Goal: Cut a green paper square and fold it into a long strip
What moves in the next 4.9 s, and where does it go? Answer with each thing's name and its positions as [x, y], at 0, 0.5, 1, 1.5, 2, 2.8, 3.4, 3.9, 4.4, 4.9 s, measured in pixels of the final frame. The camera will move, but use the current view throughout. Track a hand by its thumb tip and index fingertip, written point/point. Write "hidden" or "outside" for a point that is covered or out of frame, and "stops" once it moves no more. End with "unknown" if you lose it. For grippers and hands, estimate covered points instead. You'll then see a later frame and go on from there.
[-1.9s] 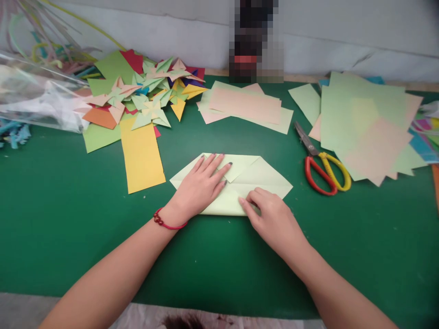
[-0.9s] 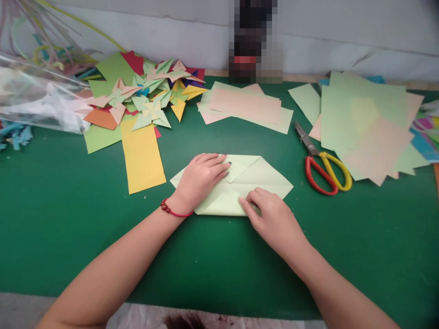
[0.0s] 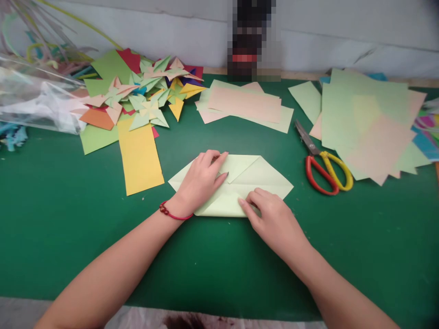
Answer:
left hand: [223, 172]/[228, 155] [224, 173]/[230, 158] [224, 173]/[229, 156] [226, 174]/[230, 163] [226, 176]/[230, 165] [226, 179]/[227, 172] [225, 179]/[226, 170] [228, 186]/[227, 172] [225, 178]/[227, 170] [225, 178]/[227, 171]

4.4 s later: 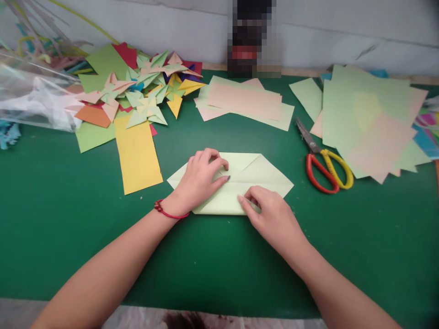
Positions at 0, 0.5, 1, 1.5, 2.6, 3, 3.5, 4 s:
left hand: [224, 176]/[226, 169] [224, 177]/[226, 169] [224, 177]/[226, 169] [225, 179]/[226, 170] [225, 179]/[227, 170] [225, 179]/[230, 175] stops

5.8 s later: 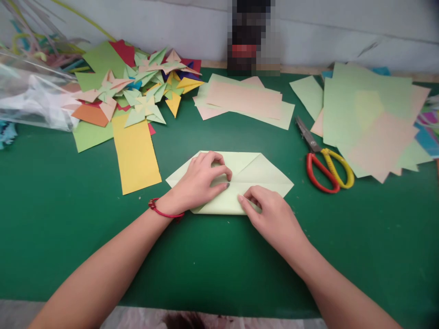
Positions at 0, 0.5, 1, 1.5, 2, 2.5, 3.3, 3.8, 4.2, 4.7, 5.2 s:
right hand: [241, 197]/[248, 207] [241, 197]/[247, 207] [242, 197]/[248, 207] [242, 197]/[247, 208] [242, 197]/[248, 207] [241, 197]/[247, 207] [238, 198]/[231, 189] [235, 198]/[232, 187] [234, 196]/[233, 188] [233, 206]/[235, 194] [234, 208]/[233, 203]

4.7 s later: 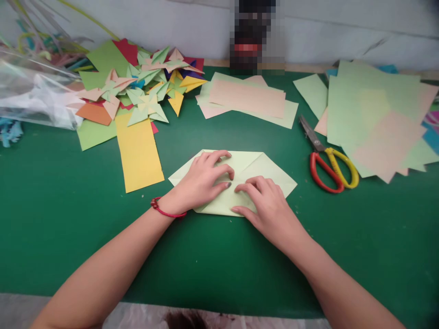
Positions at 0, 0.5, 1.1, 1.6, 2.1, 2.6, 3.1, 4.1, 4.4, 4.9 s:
right hand: [236, 205]/[237, 193] [236, 207]/[235, 202] [235, 201]/[233, 186] [235, 201]/[234, 193] [233, 201]/[235, 195] [238, 203]/[234, 209] [241, 212]/[229, 216] [227, 208]/[223, 202] [214, 209]/[222, 201] [206, 212]/[221, 200]

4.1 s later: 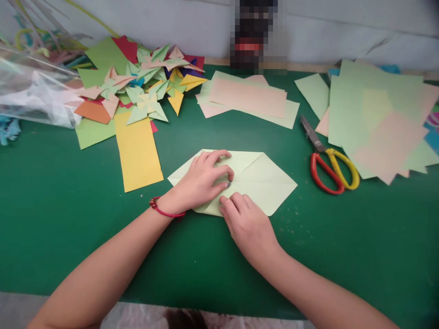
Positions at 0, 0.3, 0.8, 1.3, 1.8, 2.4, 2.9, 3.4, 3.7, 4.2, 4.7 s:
right hand: [226, 208]/[222, 202] [213, 209]/[221, 201] [204, 212]/[220, 201] [224, 205]/[222, 200] [236, 208]/[226, 203] [244, 203]/[242, 205] [239, 199]/[245, 198] [241, 204]/[235, 195] [238, 206]/[230, 204] [219, 211]/[228, 206] [218, 212]/[223, 219]

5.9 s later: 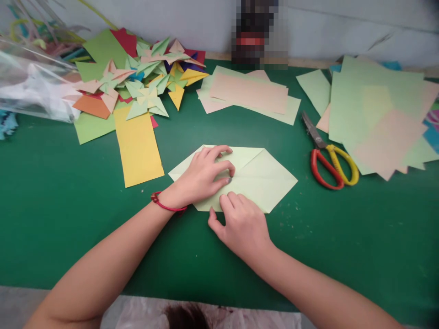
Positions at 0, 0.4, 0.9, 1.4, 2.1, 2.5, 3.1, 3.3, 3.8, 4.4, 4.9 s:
right hand: [217, 208]/[223, 210] [224, 208]/[221, 194] [223, 209]/[226, 217] [242, 201]/[245, 213] [252, 198]/[256, 217] [253, 198]/[262, 220] [237, 195]/[239, 200] [232, 197]/[232, 198] [219, 200]/[221, 204] [208, 211]/[213, 217] [199, 213]/[211, 213]

